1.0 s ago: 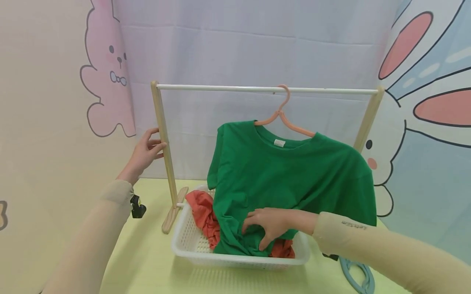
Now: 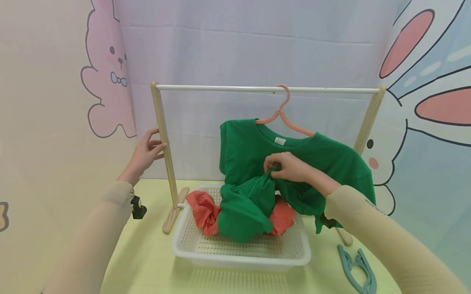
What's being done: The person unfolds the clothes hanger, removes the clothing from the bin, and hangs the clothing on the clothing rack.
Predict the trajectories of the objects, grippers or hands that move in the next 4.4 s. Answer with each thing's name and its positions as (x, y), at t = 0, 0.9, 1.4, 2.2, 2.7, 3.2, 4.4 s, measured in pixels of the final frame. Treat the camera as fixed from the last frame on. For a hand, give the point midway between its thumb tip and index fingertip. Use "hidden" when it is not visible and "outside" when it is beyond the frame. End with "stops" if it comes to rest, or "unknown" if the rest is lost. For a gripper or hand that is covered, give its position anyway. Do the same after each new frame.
green T-shirt on an orange hanger: (290, 176) (290, 175) (290, 176) (291, 173) (290, 169) (289, 168) (309, 160)
right hand: (266, 173) (263, 185) (257, 220) (272, 165) (285, 171) (278, 184) (314, 165)

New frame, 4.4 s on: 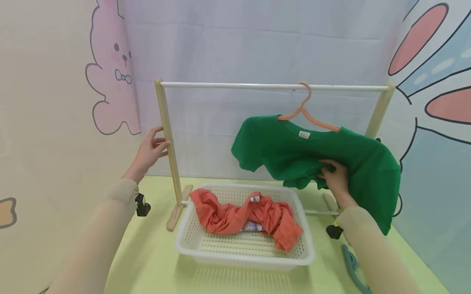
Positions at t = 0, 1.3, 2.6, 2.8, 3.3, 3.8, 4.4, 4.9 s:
green T-shirt on an orange hanger: (315, 159) (322, 168) stops
right hand: (320, 164) (313, 203) (306, 209) (305, 210) (307, 210) (307, 209) (318, 207) (335, 228)

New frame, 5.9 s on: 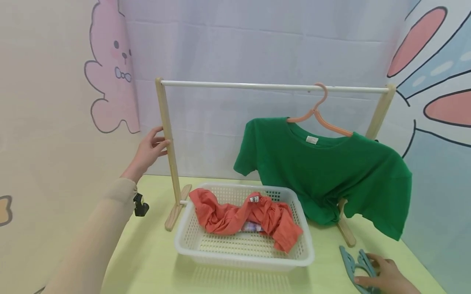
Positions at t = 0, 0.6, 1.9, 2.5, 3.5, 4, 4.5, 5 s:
blue folding clothes hanger: (361, 272) (356, 271) (336, 261) (339, 240) (328, 204) (313, 193) (298, 185) (277, 185)
right hand: (360, 268) (356, 267) (345, 250) (348, 230) (337, 200) (323, 185) (306, 177) (284, 175)

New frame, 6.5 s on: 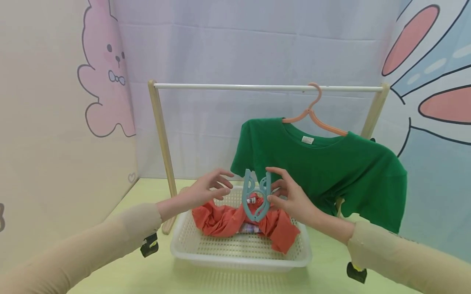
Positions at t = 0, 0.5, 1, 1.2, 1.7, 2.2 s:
blue folding clothes hanger: (256, 198) (252, 187) (249, 180) (248, 179) (248, 181) (249, 177)
left hand: (230, 184) (235, 171) (238, 162) (239, 161) (236, 160) (228, 152)
right hand: (264, 183) (260, 173) (256, 166) (256, 165) (260, 163) (265, 153)

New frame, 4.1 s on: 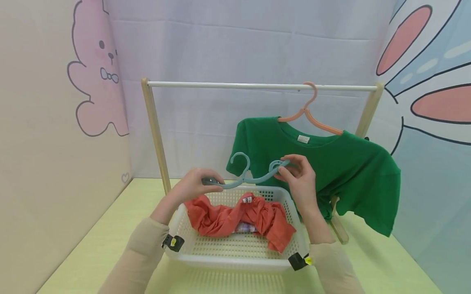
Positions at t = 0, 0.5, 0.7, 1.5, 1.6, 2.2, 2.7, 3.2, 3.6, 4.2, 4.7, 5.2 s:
blue folding clothes hanger: (245, 177) (244, 175) (244, 173) (239, 162) (238, 161) (239, 163) (240, 169) (243, 171) (244, 170) (247, 174) stops
left hand: (221, 189) (218, 185) (219, 183) (220, 175) (220, 174) (222, 176) (227, 178) (231, 178) (230, 177) (233, 183) (230, 182) (230, 185)
right hand: (279, 162) (278, 168) (277, 168) (271, 172) (270, 173) (269, 176) (267, 180) (268, 182) (277, 172) (273, 167) (282, 167) (284, 176)

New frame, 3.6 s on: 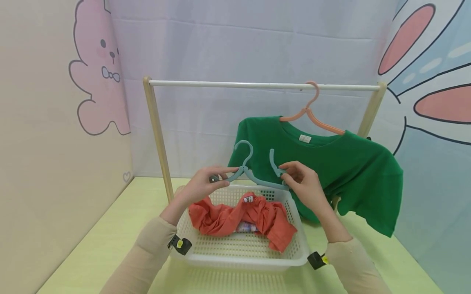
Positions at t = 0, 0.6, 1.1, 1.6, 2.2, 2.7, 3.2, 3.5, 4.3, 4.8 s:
blue folding clothes hanger: (245, 170) (248, 173) (247, 173) (246, 175) (242, 174) (235, 169) (234, 165) (237, 165) (243, 164) (246, 165)
left hand: (232, 177) (234, 182) (232, 182) (231, 185) (228, 182) (223, 176) (222, 173) (224, 172) (230, 171) (234, 172)
right hand: (279, 172) (275, 166) (284, 166) (286, 175) (301, 177) (305, 185) (304, 189) (305, 189) (311, 188) (296, 186)

